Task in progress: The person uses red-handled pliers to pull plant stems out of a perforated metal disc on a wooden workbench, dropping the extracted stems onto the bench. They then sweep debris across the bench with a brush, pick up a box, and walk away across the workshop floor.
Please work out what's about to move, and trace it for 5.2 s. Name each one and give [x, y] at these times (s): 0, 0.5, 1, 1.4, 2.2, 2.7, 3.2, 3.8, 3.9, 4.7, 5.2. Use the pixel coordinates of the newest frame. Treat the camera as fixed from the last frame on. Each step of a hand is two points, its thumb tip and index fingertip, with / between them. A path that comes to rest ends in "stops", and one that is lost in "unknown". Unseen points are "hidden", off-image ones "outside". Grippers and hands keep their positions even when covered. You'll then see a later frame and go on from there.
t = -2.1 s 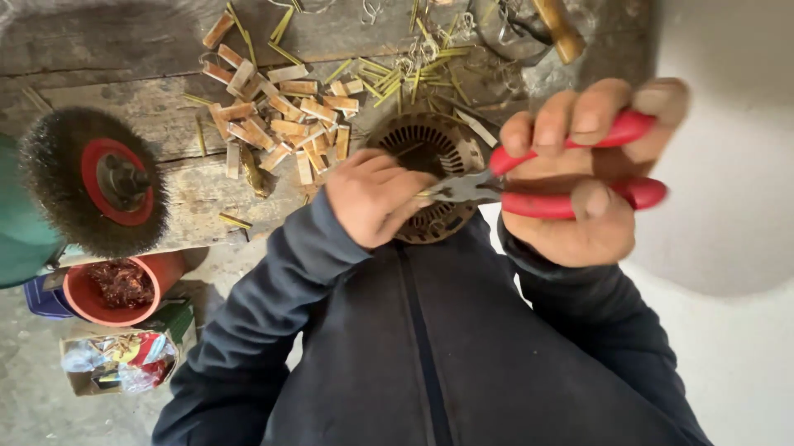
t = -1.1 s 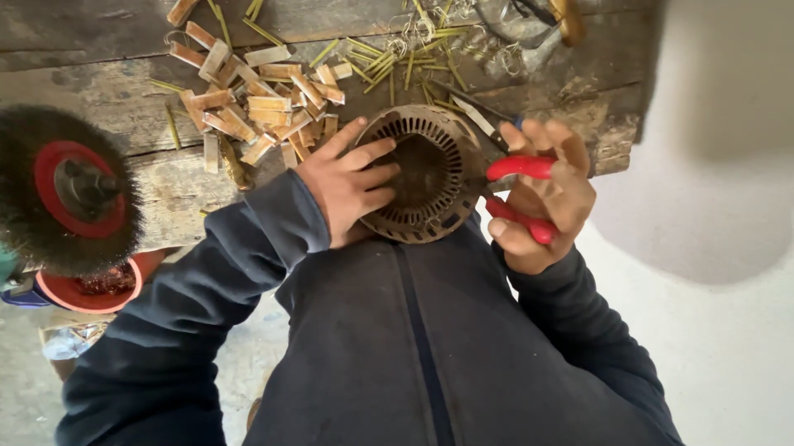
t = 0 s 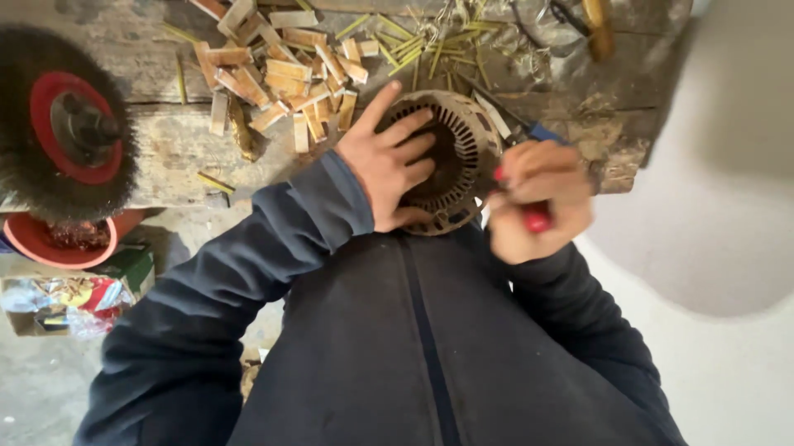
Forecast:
red-handled pliers: [511, 198] [520, 184] [528, 168] [525, 153] outside [609, 172] [587, 166] [539, 183] [536, 184] [518, 174] [580, 189]
round slotted metal disc: [432, 162] [434, 159] [435, 156] [437, 146] [441, 130] [435, 154] [435, 154] [444, 157] [444, 156] [425, 159] [427, 161]
pale flat stem piece: hidden hidden hidden hidden [653, 174] [491, 174] [416, 155] hidden hidden hidden hidden
left hand: [421, 217]/[429, 162] [424, 205]/[412, 163] [431, 203]/[443, 147] [430, 190]/[450, 143] [432, 157]/[439, 130] [486, 195]/[504, 151] [408, 151]/[425, 138] [404, 175]/[426, 167] [402, 177]/[415, 166] [386, 228]/[381, 188] [425, 220]/[424, 169]
right hand: [506, 188]/[541, 187] [510, 195]/[523, 206] [550, 178]/[589, 174] [539, 179]/[579, 185] outside [680, 191]/[789, 179] [628, 162]/[658, 126] [520, 212]/[568, 128] [519, 214]/[565, 147] [504, 208]/[571, 111] [612, 201]/[751, 161]

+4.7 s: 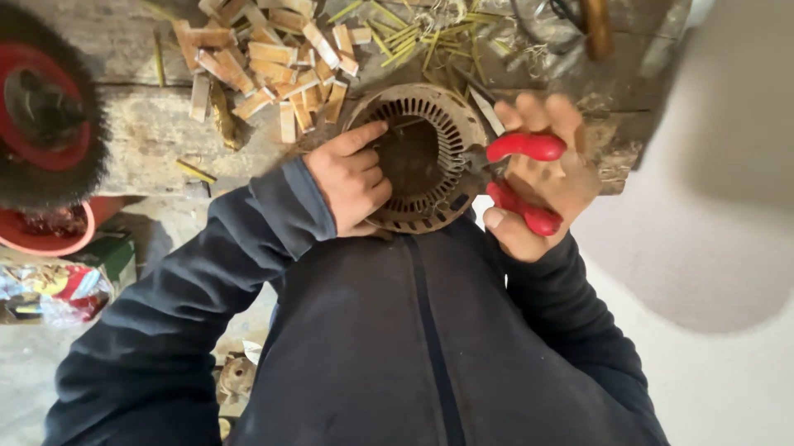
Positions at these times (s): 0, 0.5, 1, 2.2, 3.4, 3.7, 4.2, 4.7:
red-handled pliers: [506, 176] [568, 194] [527, 179] [503, 181] [627, 216] [584, 180] [533, 176] [525, 184]
left hand: [371, 226]/[367, 186] [410, 220]/[411, 168] [335, 106]/[339, 57] [429, 144]/[442, 120] [502, 171]/[516, 176] [406, 162]/[402, 154] [452, 172]/[482, 128] [442, 199]/[486, 127]
right hand: [491, 210]/[562, 114] [599, 207]/[739, 173] [513, 205]/[555, 200] [495, 205]/[514, 207] [668, 238]/[749, 212] [632, 230]/[686, 153] [507, 206]/[571, 122] [492, 216]/[544, 147]

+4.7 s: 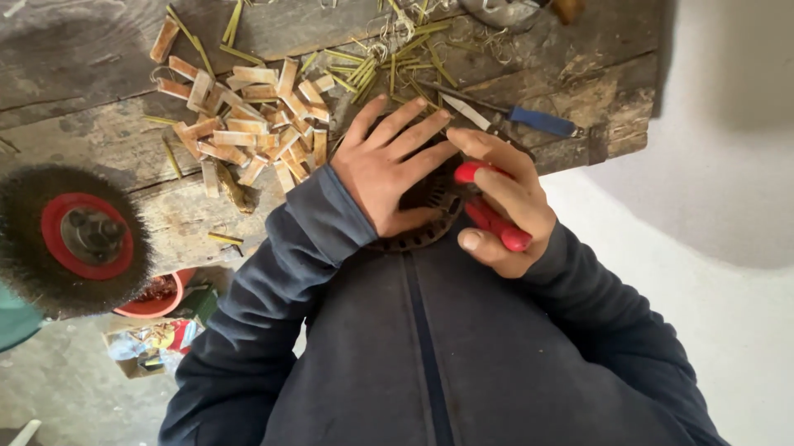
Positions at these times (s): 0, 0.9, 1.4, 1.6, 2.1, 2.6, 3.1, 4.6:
red-handled pliers: [481, 198] [535, 235] [481, 199] [471, 207] [473, 199] [489, 261] [554, 219] [470, 196]
left hand: [430, 215]/[451, 139] [435, 216]/[454, 158] [339, 184]/[335, 130] [377, 242]/[381, 191] [439, 234]/[468, 158] [461, 231]/[478, 147] [436, 220]/[436, 209] [374, 244]/[366, 223]
right hand: [465, 231]/[482, 164] [589, 269]/[653, 233] [496, 226]/[519, 197] [463, 231]/[489, 182] [480, 214]/[506, 205] [455, 256]/[479, 243] [586, 253]/[624, 195] [454, 186]/[477, 161]

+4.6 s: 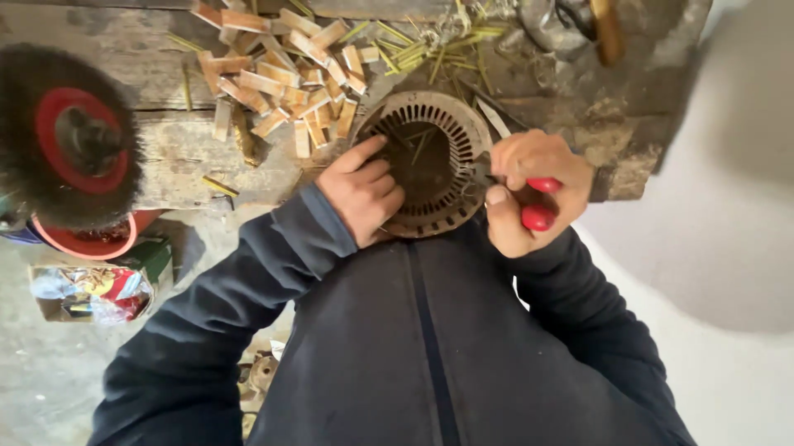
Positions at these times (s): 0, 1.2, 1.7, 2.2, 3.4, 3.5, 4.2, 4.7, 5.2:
red-handled pliers: [511, 193] [593, 192] [553, 174] [528, 178] [518, 188] [520, 192] [523, 198] [635, 198] [568, 182]
round slotted metal disc: [421, 164] [442, 159] [442, 159] [433, 161] [430, 164] [431, 163] [425, 162] [433, 159] [433, 159]
left hand: [388, 224]/[385, 201] [430, 192]/[445, 177] [384, 150]/[419, 113] [455, 132]/[492, 86] [460, 135]/[484, 90] [460, 136]/[483, 92] [453, 109]/[479, 90] [474, 196]/[497, 144] [330, 124]/[354, 67]
right hand: [495, 181]/[531, 159] [666, 208]/[711, 145] [550, 201]/[612, 109] [512, 214]/[577, 175] [506, 220]/[563, 204] [516, 211]/[577, 197] [496, 197]/[530, 177] [661, 217]/[734, 162] [570, 210]/[676, 105]

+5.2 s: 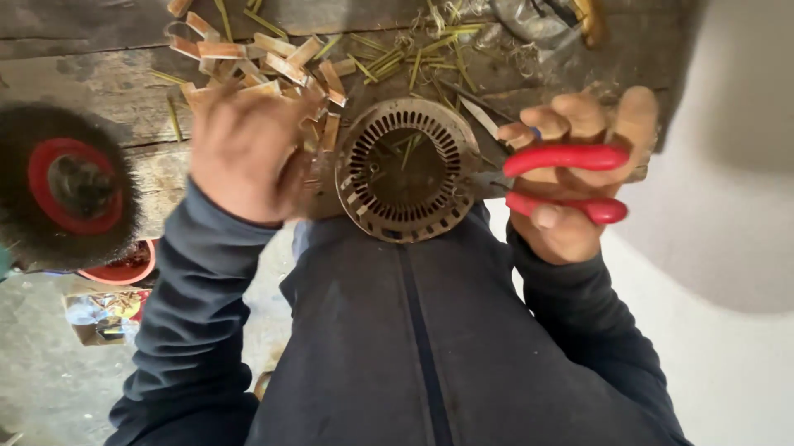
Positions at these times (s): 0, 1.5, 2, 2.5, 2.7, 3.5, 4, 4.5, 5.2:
red-handled pliers: [533, 182] [510, 200] [485, 211] [475, 202] [477, 206] [490, 219] [596, 237] [495, 210] [559, 268]
left hand: [299, 145]/[311, 90] [254, 106]/[261, 67] [407, 154]/[438, 120] [403, 154]/[425, 126] [402, 153]/[422, 130] [402, 158]/[421, 137] [448, 213]/[469, 152] [347, 132]/[365, 85] [444, 235]/[488, 138]
right hand: [538, 210]/[633, 96] [507, 218]/[574, 156] [472, 241]/[514, 207] [470, 238]/[543, 198] [475, 234]/[550, 214] [476, 224]/[515, 207] [598, 252]/[724, 227] [485, 242]/[562, 197] [568, 291]/[691, 328]

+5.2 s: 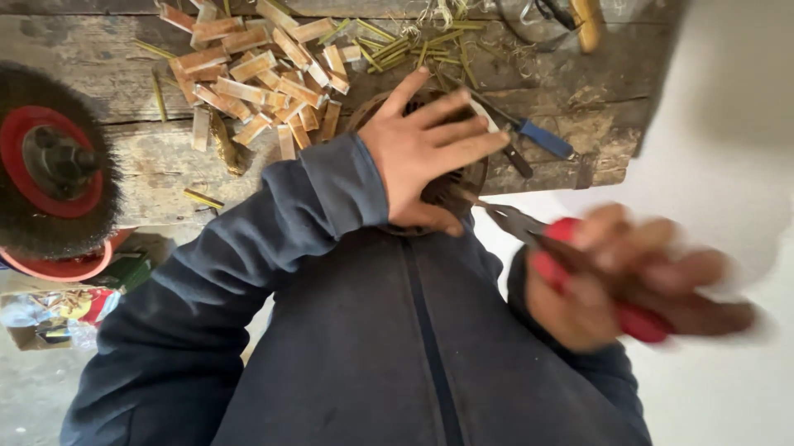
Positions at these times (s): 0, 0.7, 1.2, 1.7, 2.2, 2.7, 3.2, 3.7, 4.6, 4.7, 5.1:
red-handled pliers: [577, 260] [533, 199] [524, 199] [482, 224] [498, 199] [506, 206] [517, 178] [503, 176] [518, 177] [515, 186] [536, 183]
left hand: [453, 228]/[503, 134] [435, 188]/[458, 166] [358, 117]/[375, 84] [358, 198]/[373, 180] [383, 214]/[379, 199] [393, 219]/[383, 208] [398, 209]/[388, 199] [452, 129]/[473, 101] [498, 114]/[464, 104] [494, 135]/[463, 115] [498, 141]/[454, 115]
right hand: [583, 283]/[707, 314] [534, 226]/[648, 204] [512, 232]/[588, 211] [466, 245]/[512, 255] [496, 218]/[575, 166] [500, 200]/[556, 184] [523, 185]/[588, 158] [490, 212]/[550, 194] [496, 190]/[543, 152] [496, 182]/[533, 159] [533, 191]/[585, 159]

